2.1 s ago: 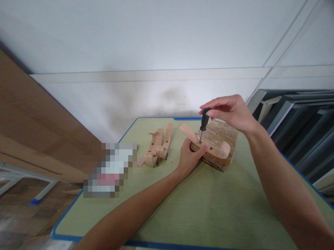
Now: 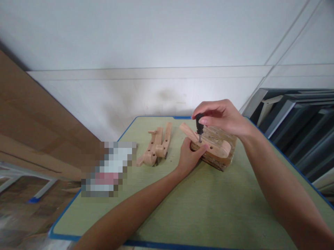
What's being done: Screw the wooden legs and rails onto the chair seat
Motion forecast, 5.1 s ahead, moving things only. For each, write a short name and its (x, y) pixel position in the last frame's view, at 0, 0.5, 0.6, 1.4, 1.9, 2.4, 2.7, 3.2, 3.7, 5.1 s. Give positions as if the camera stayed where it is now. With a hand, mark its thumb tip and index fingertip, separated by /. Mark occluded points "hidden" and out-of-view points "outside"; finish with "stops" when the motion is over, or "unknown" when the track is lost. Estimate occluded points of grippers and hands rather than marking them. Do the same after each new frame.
right hand: (198, 122)/(195, 120) (198, 127)/(198, 123) (197, 128)/(200, 121) (196, 121)/(194, 111) (202, 114)/(193, 119) (201, 117)/(194, 117) (199, 122)/(198, 120) (198, 119)/(210, 117) (196, 122)/(210, 115) (200, 126)/(198, 122)

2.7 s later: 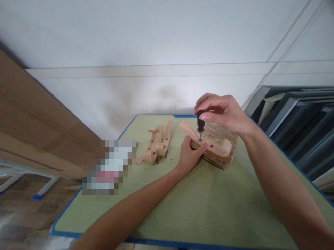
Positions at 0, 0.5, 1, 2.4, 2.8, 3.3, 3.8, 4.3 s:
right hand: (200, 120)/(198, 117) (199, 117)/(211, 114) (197, 120)/(211, 113) (201, 124)/(199, 120) (199, 124)/(194, 121) (199, 128)/(206, 120) (199, 129)/(213, 115) (206, 115)/(193, 118)

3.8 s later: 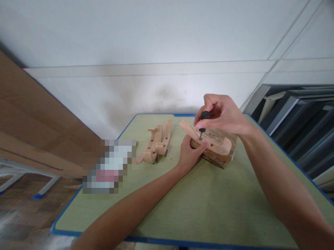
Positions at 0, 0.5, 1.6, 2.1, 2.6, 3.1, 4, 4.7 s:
right hand: (198, 129)/(213, 114) (206, 114)/(193, 118) (196, 122)/(206, 114) (197, 113)/(208, 106) (201, 110)/(199, 112) (197, 118)/(209, 114) (203, 110)/(198, 117) (200, 115)/(198, 116)

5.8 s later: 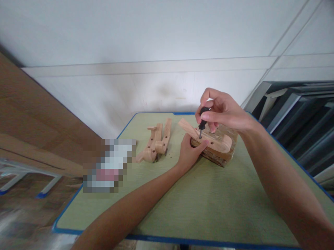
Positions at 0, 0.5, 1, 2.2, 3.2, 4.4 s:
right hand: (201, 116)/(204, 110) (203, 112)/(192, 119) (199, 119)/(197, 119) (203, 107)/(226, 109) (201, 112)/(198, 111) (201, 111)/(193, 108)

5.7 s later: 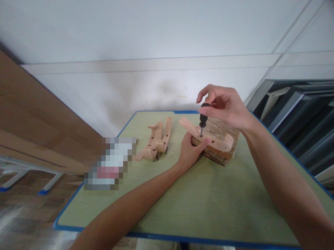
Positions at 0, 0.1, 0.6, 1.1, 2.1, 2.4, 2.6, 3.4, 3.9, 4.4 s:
right hand: (199, 112)/(214, 111) (200, 108)/(215, 108) (199, 108)/(202, 103) (203, 108)/(191, 112) (200, 114)/(213, 110) (197, 120)/(209, 109) (197, 116)/(199, 109) (206, 107)/(195, 109) (200, 113)/(201, 111) (198, 114)/(216, 108)

